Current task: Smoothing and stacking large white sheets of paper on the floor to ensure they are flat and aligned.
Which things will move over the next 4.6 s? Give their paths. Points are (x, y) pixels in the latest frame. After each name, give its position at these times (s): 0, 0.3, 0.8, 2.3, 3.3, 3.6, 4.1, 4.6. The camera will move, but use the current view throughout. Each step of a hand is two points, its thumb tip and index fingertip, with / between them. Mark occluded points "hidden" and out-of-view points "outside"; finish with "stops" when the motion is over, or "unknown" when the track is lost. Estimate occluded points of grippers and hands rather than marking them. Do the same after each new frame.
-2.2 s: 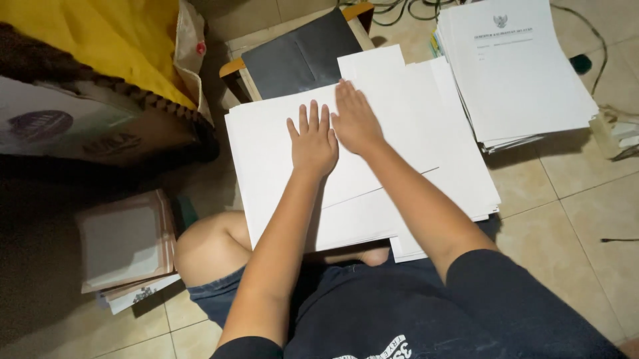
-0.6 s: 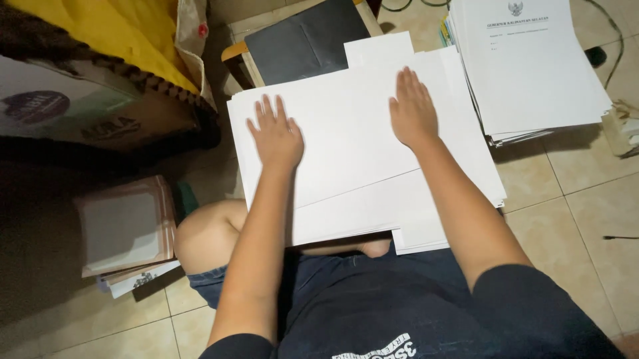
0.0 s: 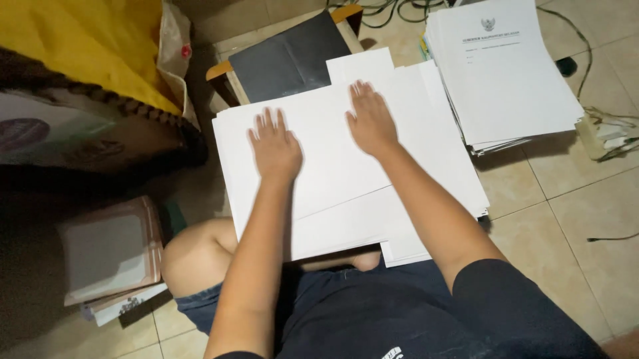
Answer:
white paper folder with printed emblem: (335, 144) (335, 144) (335, 144) (335, 144) (335, 144) (335, 144) (335, 144) (364, 139)
left hand: (293, 135)/(282, 113) (314, 133)/(307, 111) (305, 134)/(288, 114) (284, 126)/(271, 106) (269, 124)/(253, 109) (345, 171)/(344, 147) (316, 173)/(313, 151) (331, 195)/(340, 160)
right hand: (346, 115)/(351, 90) (322, 122)/(324, 97) (337, 128)/(336, 102) (371, 112)/(377, 86) (388, 141)/(396, 118) (372, 104)/(379, 82) (391, 167)/(415, 144) (459, 140)/(435, 128)

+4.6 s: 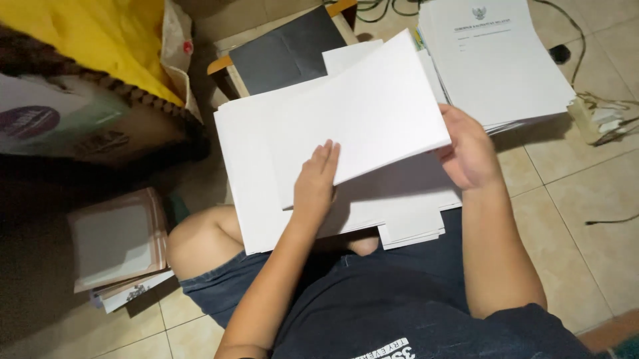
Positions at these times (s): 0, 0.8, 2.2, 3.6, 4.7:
white paper folder with printed emblem: (359, 125) (488, 62) (495, 61) stops
white paper folder with printed emblem: (344, 189) (344, 189) (342, 148) (300, 136) (300, 135)
left hand: (329, 181)/(336, 145) (349, 170)/(351, 156) (378, 230)/(372, 182) (338, 183)/(339, 159) (335, 183)/(329, 156)
right hand: (450, 120)/(427, 110) (491, 116)/(506, 103) (460, 172)/(469, 167) (350, 165)/(356, 138) (337, 157)/(339, 132)

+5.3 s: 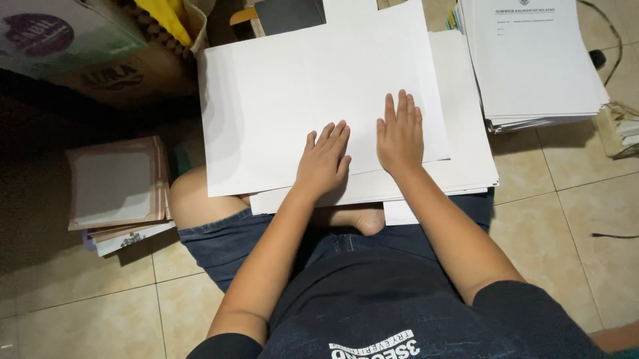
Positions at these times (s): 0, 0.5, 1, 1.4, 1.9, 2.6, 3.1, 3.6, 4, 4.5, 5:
white paper folder with printed emblem: (321, 102) (321, 103) (304, 111) (286, 114) (285, 117) (284, 116) (284, 116) (284, 116) (340, 132) (373, 123) (346, 117)
left hand: (350, 158)/(348, 129) (366, 172)/(359, 134) (369, 185)/(372, 146) (363, 188)/(383, 164) (366, 195)/(384, 163) (367, 196)/(385, 163) (372, 197)/(382, 163) (369, 194)/(383, 162) (383, 221)/(406, 211) (278, 119)/(273, 116) (284, 106)/(262, 88)
right hand: (377, 121)/(386, 98) (408, 121)/(431, 99) (408, 140)/(411, 114) (393, 166)/(386, 139) (380, 130)/(386, 107) (380, 111)/(388, 90) (377, 117)/(387, 96) (377, 76)/(388, 55) (474, 113)/(463, 99) (468, 109)/(483, 92) (358, 113)/(371, 87)

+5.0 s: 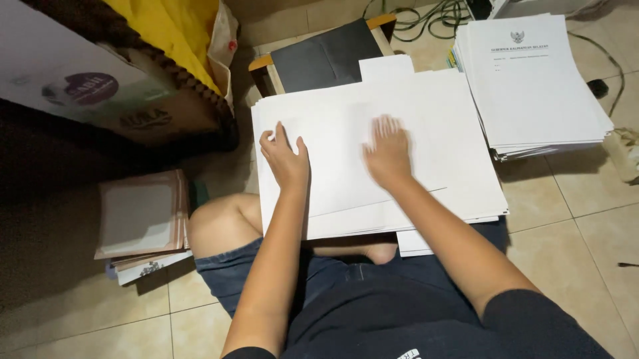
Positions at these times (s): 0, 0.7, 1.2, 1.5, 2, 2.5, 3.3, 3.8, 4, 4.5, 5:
left hand: (297, 141)/(277, 126) (337, 136)/(323, 117) (334, 135)/(319, 117) (301, 133)/(281, 119) (319, 137)/(310, 118) (331, 136)/(326, 118) (324, 130)/(312, 113) (346, 134)/(337, 116) (334, 133)/(324, 115) (350, 140)/(342, 120) (347, 137)/(338, 118)
right hand: (367, 146)/(378, 122) (364, 122)/(378, 100) (359, 123)/(366, 101) (408, 126)/(413, 107) (381, 119)/(383, 101) (366, 120)/(381, 100) (387, 124)/(404, 102) (366, 124)/(380, 102) (358, 120)/(374, 97) (359, 128)/(370, 107) (350, 127)/(361, 107)

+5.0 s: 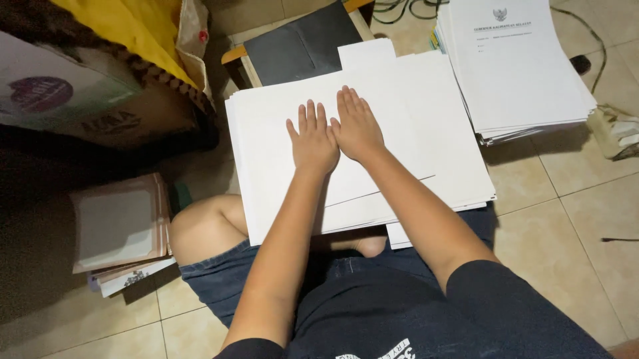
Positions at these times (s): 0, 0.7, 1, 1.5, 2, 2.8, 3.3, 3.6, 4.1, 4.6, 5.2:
left hand: (328, 126)/(318, 106) (333, 132)/(323, 110) (295, 121)/(286, 101) (299, 126)/(291, 106) (307, 134)/(293, 114) (330, 125)/(323, 106) (298, 125)/(284, 107) (304, 128)/(295, 108) (310, 125)/(303, 105) (295, 127)/(281, 109) (276, 123)/(264, 106)
right hand: (332, 116)/(341, 93) (364, 116)/(380, 95) (352, 107)/(368, 85) (350, 111)/(358, 85) (377, 123)/(389, 99) (333, 116)/(333, 94) (362, 125)/(371, 99) (352, 111)/(361, 87) (343, 107)/(352, 83) (377, 119)/(392, 97) (375, 102)/(390, 81)

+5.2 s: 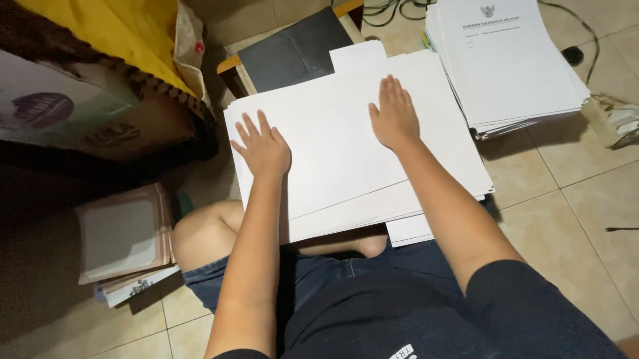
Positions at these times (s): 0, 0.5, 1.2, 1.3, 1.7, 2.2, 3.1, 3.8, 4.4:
left hand: (273, 129)/(261, 113) (297, 130)/(288, 113) (286, 134)/(276, 116) (278, 136)/(267, 117) (312, 140)/(306, 119) (298, 135)/(289, 114) (333, 133)/(329, 112) (285, 136)/(271, 118) (293, 131)/(281, 112)
right hand: (369, 104)/(383, 83) (348, 107)/(358, 84) (357, 107)/(366, 84) (368, 105)/(381, 83) (340, 111)/(351, 87) (381, 127)/(395, 104) (341, 117)/(343, 94) (377, 101)/(394, 80) (355, 108)/(367, 84)

